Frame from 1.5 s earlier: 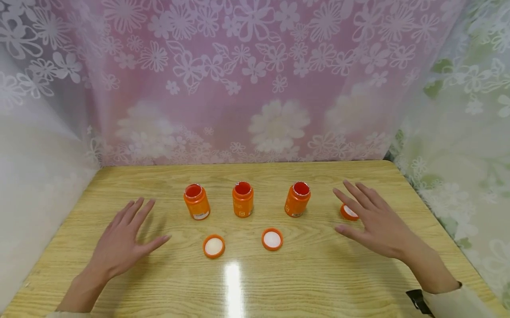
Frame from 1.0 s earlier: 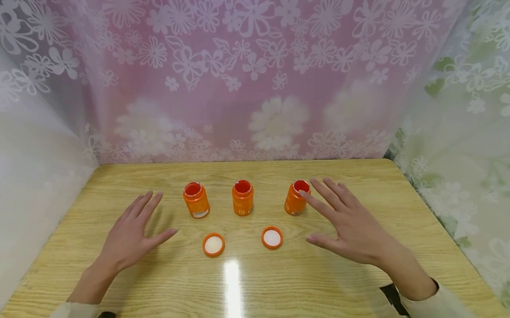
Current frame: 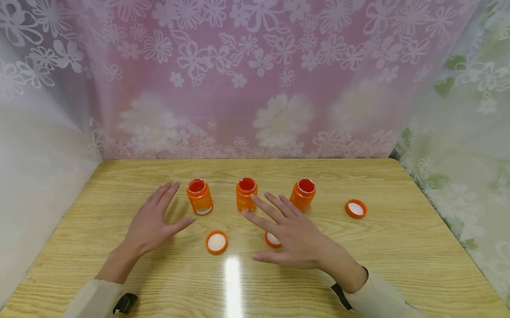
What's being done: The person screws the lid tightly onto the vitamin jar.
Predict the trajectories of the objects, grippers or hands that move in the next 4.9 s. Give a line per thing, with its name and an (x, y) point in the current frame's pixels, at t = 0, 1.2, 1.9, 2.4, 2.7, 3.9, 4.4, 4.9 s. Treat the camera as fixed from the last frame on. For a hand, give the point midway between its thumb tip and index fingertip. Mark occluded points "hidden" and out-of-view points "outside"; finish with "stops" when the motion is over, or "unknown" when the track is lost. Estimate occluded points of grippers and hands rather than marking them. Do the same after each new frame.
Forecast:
orange screw lid with white liner: (217, 242) (217, 242) (217, 242) (217, 242) (213, 244) (214, 244) (213, 243) (209, 212)
left hand: (192, 200) (207, 188) (212, 191) (212, 191) (212, 191) (212, 193) stops

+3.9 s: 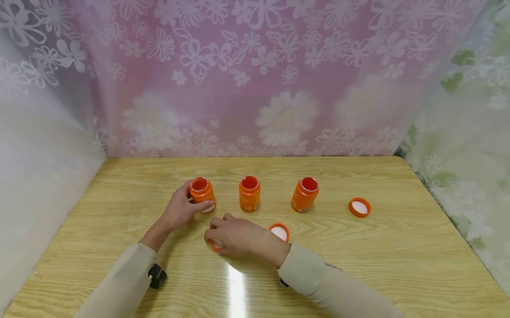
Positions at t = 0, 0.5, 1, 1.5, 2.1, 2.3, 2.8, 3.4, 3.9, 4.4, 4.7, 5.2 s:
orange screw lid with white liner: (217, 243) (216, 243) (211, 212) (207, 182) (202, 171) (201, 171) (198, 173) (196, 178) (197, 182) stops
right hand: (220, 246) (219, 244) (208, 214) (204, 182) (201, 168) (199, 169) (199, 174) (202, 184) (201, 188) (202, 189) (202, 189) (198, 185)

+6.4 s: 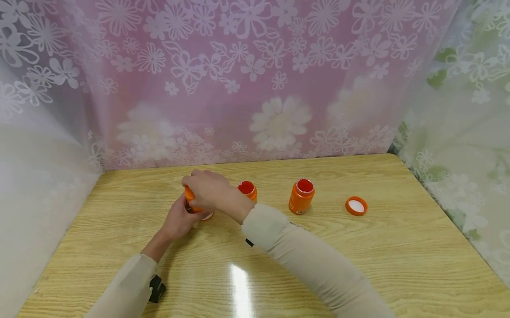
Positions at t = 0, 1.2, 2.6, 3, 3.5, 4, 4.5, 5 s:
right hand: (195, 196) (183, 193) (186, 191) (196, 199) (196, 198) (189, 194) (194, 199) (190, 194)

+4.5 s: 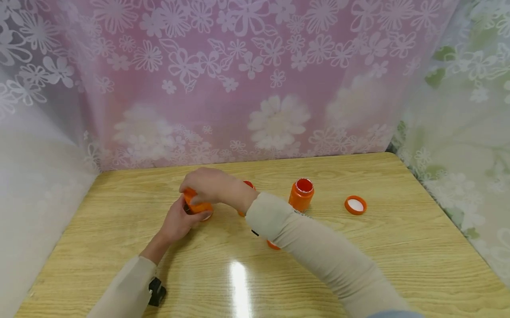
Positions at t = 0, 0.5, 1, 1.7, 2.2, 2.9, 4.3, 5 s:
right hand: (192, 199) (188, 194) (193, 198) (191, 196) (195, 199) (193, 197) (190, 197) (187, 185)

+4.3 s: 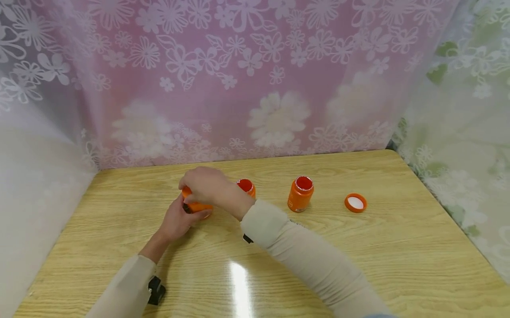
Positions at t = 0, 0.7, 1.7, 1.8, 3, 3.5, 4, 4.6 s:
right hand: (189, 196) (186, 184) (192, 196) (192, 192) (190, 198) (191, 194) (192, 199) (193, 197)

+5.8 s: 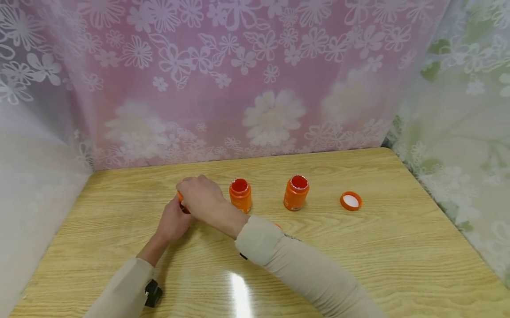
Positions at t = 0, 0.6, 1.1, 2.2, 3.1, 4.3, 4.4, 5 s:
orange screw lid with white liner: (277, 225) (277, 225) (277, 225) (277, 225) (269, 237) (269, 237) (269, 237) (267, 230)
left hand: (203, 205) (201, 199) (197, 193) (239, 204) (247, 192) (251, 195) stops
right hand: (190, 200) (185, 192) (230, 177) (268, 225) (268, 236) (270, 238) (271, 238) (272, 230)

